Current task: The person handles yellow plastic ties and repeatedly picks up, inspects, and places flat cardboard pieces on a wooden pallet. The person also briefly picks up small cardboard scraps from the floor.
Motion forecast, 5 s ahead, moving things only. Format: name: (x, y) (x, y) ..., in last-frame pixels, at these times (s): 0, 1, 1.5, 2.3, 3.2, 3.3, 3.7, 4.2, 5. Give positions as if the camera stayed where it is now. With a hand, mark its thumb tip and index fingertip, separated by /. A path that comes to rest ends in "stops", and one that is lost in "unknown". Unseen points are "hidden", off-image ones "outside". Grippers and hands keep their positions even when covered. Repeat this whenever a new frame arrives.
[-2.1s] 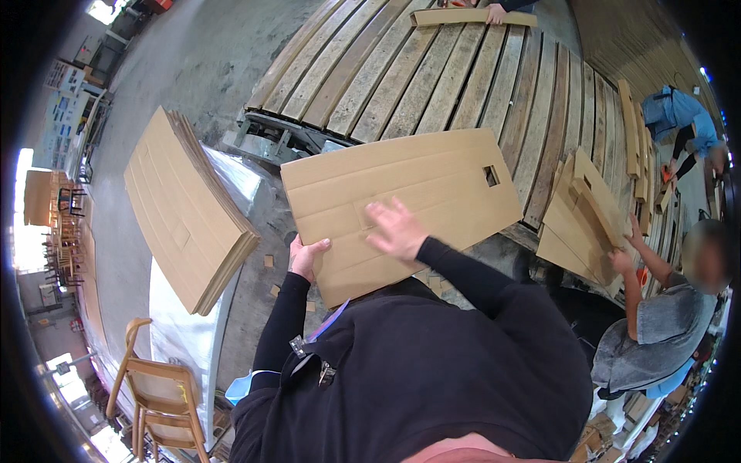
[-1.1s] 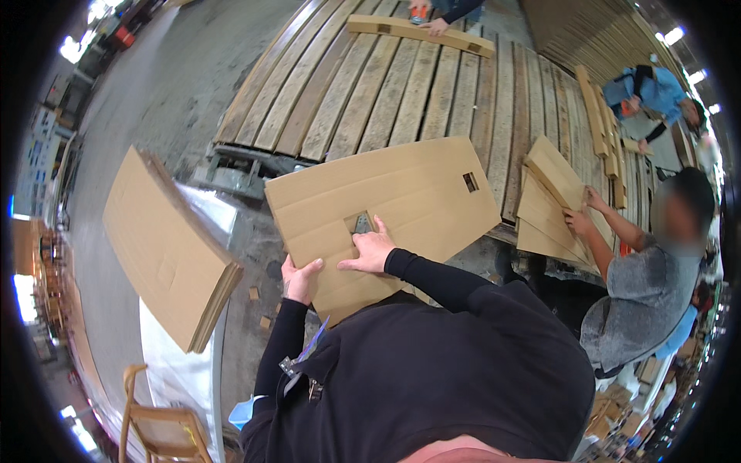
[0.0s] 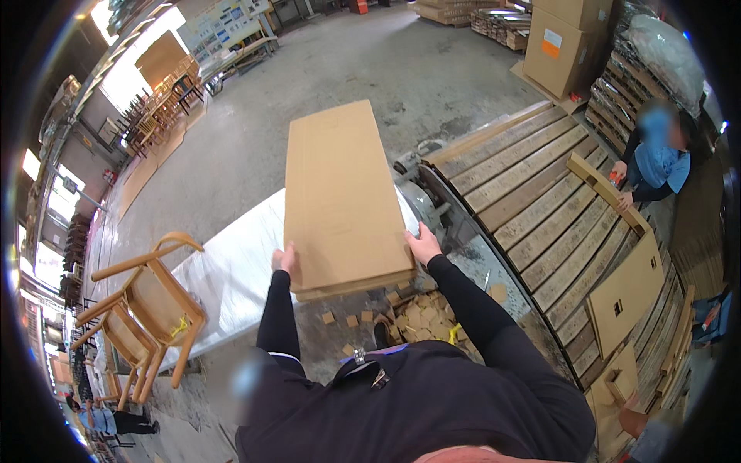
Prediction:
flat die-cut cardboard sheets: (342, 197) (438, 190) (505, 283) (459, 291) (459, 282) (459, 282) (470, 296) (471, 290) (480, 287)
left hand: (296, 239)/(285, 251) (346, 230)/(333, 215) (449, 295)/(449, 294) (393, 306)/(386, 294) (398, 286)/(395, 268) (399, 284)/(396, 267) (411, 292)/(408, 280) (414, 285)/(412, 272) (424, 278)/(422, 268)
right hand: (404, 233)/(420, 227) (464, 277)/(456, 267) (477, 324)/(462, 322) (514, 289)/(523, 289) (526, 297)/(521, 305) (526, 300)/(526, 306) (528, 304)/(534, 312) (535, 305)/(541, 314) (455, 304)/(465, 276)

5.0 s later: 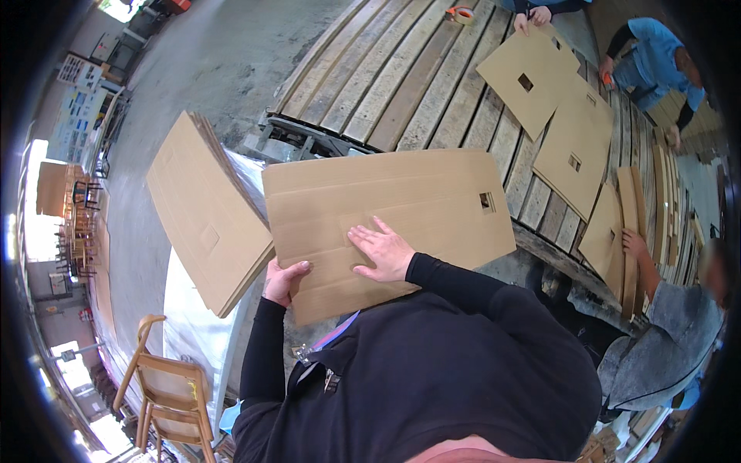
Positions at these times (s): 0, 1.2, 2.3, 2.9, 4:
flat die-cut cardboard sheets: (388, 226) (552, 142) (555, 133) stops
flat die-cut cardboard sheets: (203, 214) (203, 214) (188, 205) (358, 190) (334, 231)
left hand: (307, 265)/(303, 252) (451, 235)/(451, 213) (179, 278)/(174, 281) (311, 252)/(309, 241) (260, 302)/(254, 282)
right hand: (358, 270)/(353, 234) (525, 177)/(538, 161) (249, 219)/(253, 213) (354, 267)/(350, 271) (420, 187)/(439, 176)

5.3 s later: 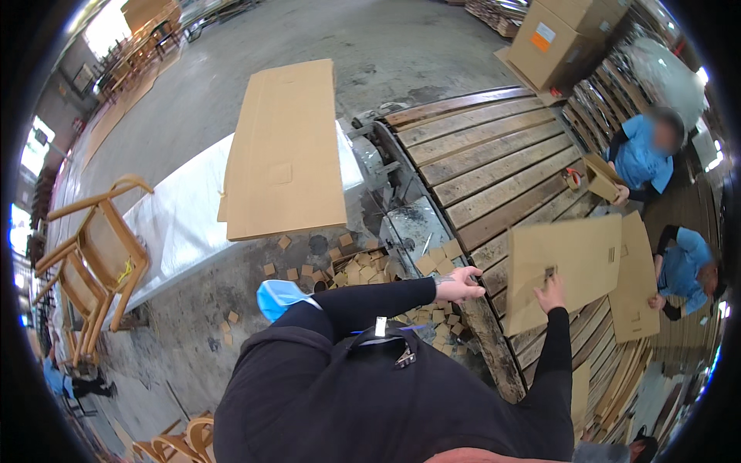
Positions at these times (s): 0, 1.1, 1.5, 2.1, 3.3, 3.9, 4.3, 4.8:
flat die-cut cardboard sheets: (564, 269) (569, 290) stops
flat die-cut cardboard sheets: (285, 150) (278, 144) (347, 146) (440, 245) (417, 250) (415, 252) (413, 250) (408, 247)
left hand: (480, 289)/(474, 271) (226, 196)/(221, 204) (252, 177)/(243, 176) (363, 257)/(361, 249) (318, 256)/(315, 241) (327, 248)/(324, 232) (328, 246)/(325, 231) (320, 239)/(318, 223)
right hand: (531, 287)/(543, 277) (336, 179)/(347, 181) (375, 222)/(369, 217) (392, 301)/(376, 306) (474, 264)/(484, 269) (478, 277)/(483, 278) (474, 273)/(478, 274) (470, 270)/(467, 277)

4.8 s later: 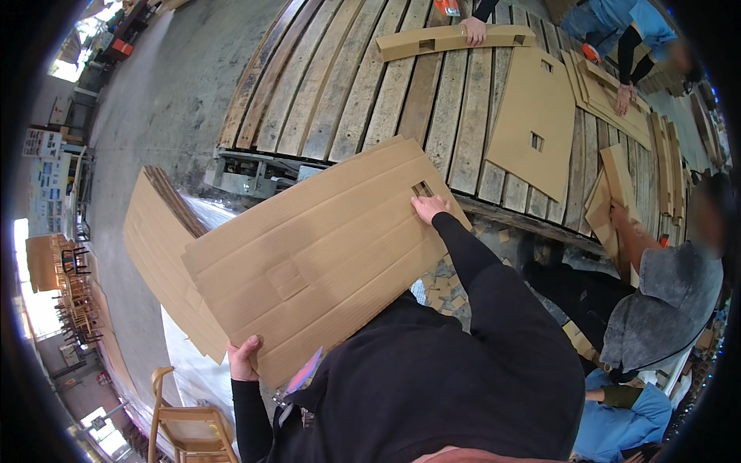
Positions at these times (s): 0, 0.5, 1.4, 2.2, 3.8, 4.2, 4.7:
flat die-cut cardboard sheets: (326, 257) (306, 257) (340, 241) (318, 249) (373, 210) (378, 211) (429, 185)
left hand: (256, 341)/(246, 324) (241, 343)/(232, 323) (253, 324)/(250, 306) (255, 331)/(236, 310) (276, 265)/(265, 244) (295, 255)/(282, 232) (330, 232)/(309, 206)
right hand: (412, 196)/(419, 200) (408, 191)/(410, 202) (462, 188)/(486, 183) (409, 177)/(411, 183) (341, 238)/(344, 219) (334, 262)/(341, 219) (371, 233)/(387, 203)

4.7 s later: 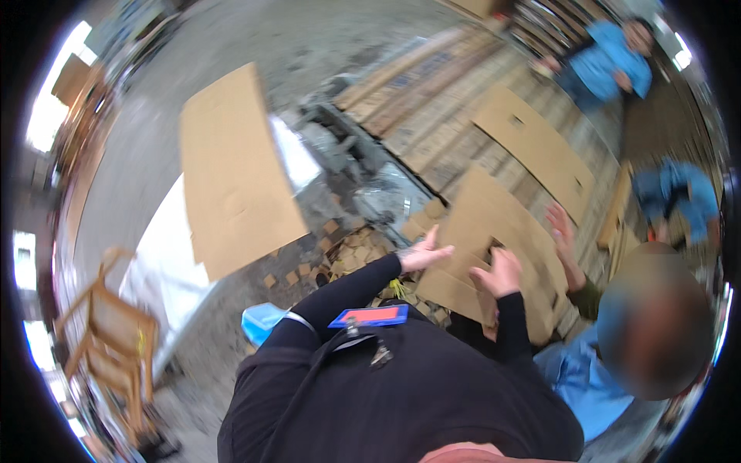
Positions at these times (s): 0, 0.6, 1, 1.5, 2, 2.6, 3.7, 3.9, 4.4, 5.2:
flat die-cut cardboard sheets: (492, 255) (544, 158) (544, 158) (544, 158) (544, 158) (544, 158) hidden hidden hidden hidden
flat die-cut cardboard sheets: (237, 174) (232, 171) (223, 172) (355, 142) (410, 224) (432, 204) (567, 199) (585, 220) (519, 211) (519, 211)
flat die-cut cardboard sheets: hidden hidden hidden (233, 127) (233, 127) (233, 127) (233, 127) (233, 127) (236, 159) (240, 158)
left hand: (448, 251)/(430, 220) (213, 222)/(202, 231) (199, 226)/(191, 231) (247, 227)/(254, 208) (280, 259)/(276, 243) (288, 251)/(283, 232) (500, 222)/(492, 207) (508, 236)/(508, 212) (210, 212)/(208, 226) (214, 212)/(210, 226)
right hand: (469, 268)/(487, 254) (277, 186)/(301, 175) (290, 186)/(295, 189) (346, 228)/(336, 223) (453, 222)/(467, 214) (460, 226)/(467, 230) (528, 232)/(539, 222) (554, 226)/(568, 215) (281, 187)/(309, 173) (277, 185)/(296, 185)

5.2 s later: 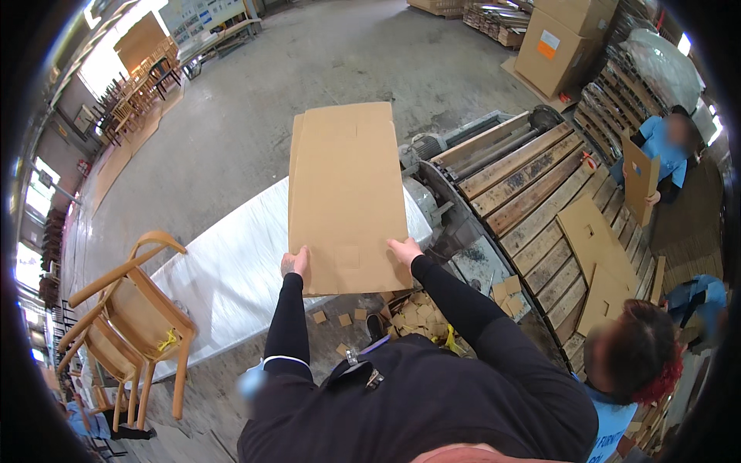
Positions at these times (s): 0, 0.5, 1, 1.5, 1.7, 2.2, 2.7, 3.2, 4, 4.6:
flat die-cut cardboard sheets: (347, 199) (367, 199) (461, 197) (497, 234) (457, 192) (410, 205) (429, 219) (418, 262) stops
left hand: (307, 247)/(294, 258) (302, 242)/(286, 250) (394, 228)/(378, 215) (451, 237)/(449, 211) (357, 204)/(355, 187) (280, 248)/(300, 241) (326, 256)/(331, 241) (337, 288)/(338, 266) (355, 285)/(353, 262) (365, 281)/(363, 267)
right hand: (387, 240)/(399, 242) (418, 234)/(410, 240) (461, 274)/(452, 273) (463, 291)/(446, 288) (464, 283)/(457, 267) (399, 264)/(389, 254) (397, 292)/(388, 301) (473, 266)/(482, 264) (471, 255)/(479, 263) (378, 297)/(380, 269)

